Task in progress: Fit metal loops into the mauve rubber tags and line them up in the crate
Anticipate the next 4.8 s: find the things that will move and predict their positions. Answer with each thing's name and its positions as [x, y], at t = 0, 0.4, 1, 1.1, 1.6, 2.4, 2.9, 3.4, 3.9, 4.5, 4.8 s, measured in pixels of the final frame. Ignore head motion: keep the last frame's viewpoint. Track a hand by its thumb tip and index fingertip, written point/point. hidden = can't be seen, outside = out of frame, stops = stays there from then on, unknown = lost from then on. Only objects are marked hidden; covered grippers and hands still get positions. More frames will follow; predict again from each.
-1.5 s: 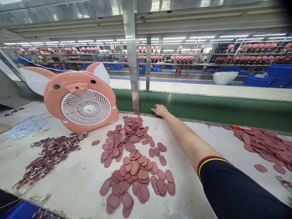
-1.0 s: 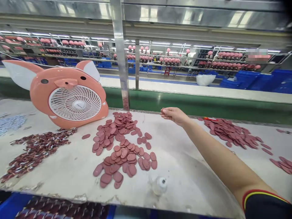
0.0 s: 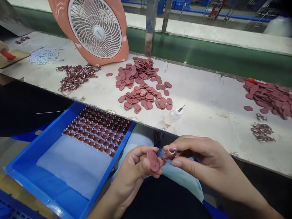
mauve oval rubber tag: [153, 161] [155, 160] [155, 157] [155, 156] [156, 155] [156, 156] [156, 155] [156, 156] [159, 161] [159, 152] [160, 153]
small brown and silver loop piece: [171, 153] [164, 154] [162, 154] [163, 155] [162, 155] [161, 156] [160, 156] [164, 166] [168, 176] [164, 156] [165, 158]
left hand: [150, 159]/[155, 152] [152, 158]/[159, 153] [153, 154]/[159, 152] [153, 153]/[159, 152] [154, 151]/[159, 152] [155, 150]/[158, 156] [155, 150]/[157, 154] [157, 158]/[160, 152] [163, 171]/[161, 156] [158, 148]/[161, 152] [159, 149]/[162, 154]
right hand: [170, 161]/[163, 153] [166, 162]/[158, 155] [166, 161]/[155, 155] [165, 162]/[153, 155] [164, 159]/[158, 159] [167, 161]/[157, 160] [167, 159]/[160, 161] [172, 169]/[159, 166] [173, 175]/[163, 174] [169, 159]/[158, 157] [171, 162]/[159, 158]

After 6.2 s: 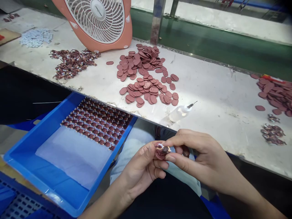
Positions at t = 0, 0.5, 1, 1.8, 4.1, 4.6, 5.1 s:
mauve oval rubber tag: [160, 151] [148, 149] [149, 148] [154, 152] [144, 145] [158, 157] [161, 154]
small brown and silver loop piece: [163, 150] [155, 149] [156, 150] [159, 152] [148, 143] [164, 160] [165, 158]
small brown and silver loop piece: [186, 151] [179, 150] [179, 150] [182, 152] [206, 94] stops
left hand: [154, 145]/[161, 154] [147, 145]/[158, 144] [149, 144]/[156, 144] [152, 146]/[159, 148] [138, 140]/[149, 140] [153, 152]/[160, 154] [159, 150]/[163, 149]
right hand: [166, 155]/[160, 149] [158, 152]/[153, 152] [159, 152]/[155, 156] [162, 156]/[158, 159] unknown

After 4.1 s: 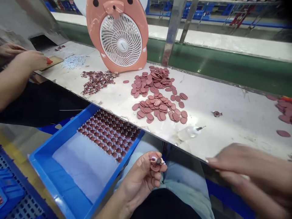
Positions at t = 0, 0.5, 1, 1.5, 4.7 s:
mauve oval rubber tag: [155, 163] [167, 177] [169, 174] [168, 172] [77, 134]
small brown and silver loop piece: [157, 161] [173, 181] [174, 179] [173, 177] [76, 133]
left hand: [149, 157]/[158, 157] [164, 172]/[170, 175] [169, 171]/[173, 170] [169, 169]/[173, 171] [112, 118]/[111, 110]

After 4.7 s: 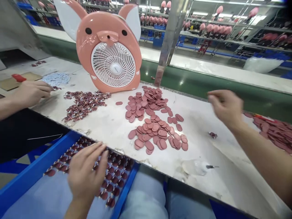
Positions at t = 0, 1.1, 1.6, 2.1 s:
small brown and silver loop piece: hidden [188, 96] [221, 144] [221, 144]
mauve oval rubber tag: [132, 134] [133, 147] outside outside
left hand: [104, 154]/[104, 145] [129, 147]/[130, 148] outside outside
right hand: [206, 97]/[207, 94] [187, 93]/[187, 96] outside outside

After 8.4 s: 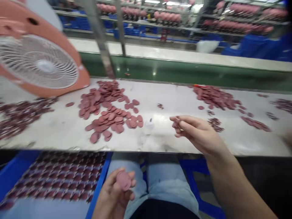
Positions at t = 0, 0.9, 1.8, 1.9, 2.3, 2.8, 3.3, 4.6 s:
small brown and silver loop piece: [177, 124] [135, 190] [133, 192] [132, 192] [132, 192] [132, 189] [133, 189] [125, 194]
mauve oval rubber tag: [124, 181] [131, 194] [131, 191] [131, 190] [131, 190] [131, 188] [132, 187] [125, 190]
left hand: [117, 182]/[118, 173] [128, 190]/[135, 185] [127, 187]/[134, 184] [127, 186]/[134, 183] [129, 186]/[133, 184] [129, 182]/[133, 179] [129, 182]/[133, 179] [121, 187]/[127, 182]
right hand: [176, 120]/[168, 121] [141, 195]/[129, 195] [138, 193]/[126, 194] [138, 193]/[127, 194] [137, 192]/[129, 194] [138, 189]/[134, 195] [137, 189]/[135, 195] [131, 192]/[124, 193]

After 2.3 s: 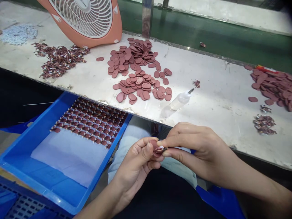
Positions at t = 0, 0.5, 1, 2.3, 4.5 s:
small brown and silver loop piece: [160, 150] [160, 147] [160, 147] [152, 149] hidden
left hand: [155, 144]/[156, 145] [156, 141]/[157, 141] [156, 141]/[157, 141] [148, 142]/[150, 141] unknown
right hand: [165, 151]/[157, 150] [165, 149]/[161, 152] [166, 149]/[162, 153] [158, 149]/[151, 147] unknown

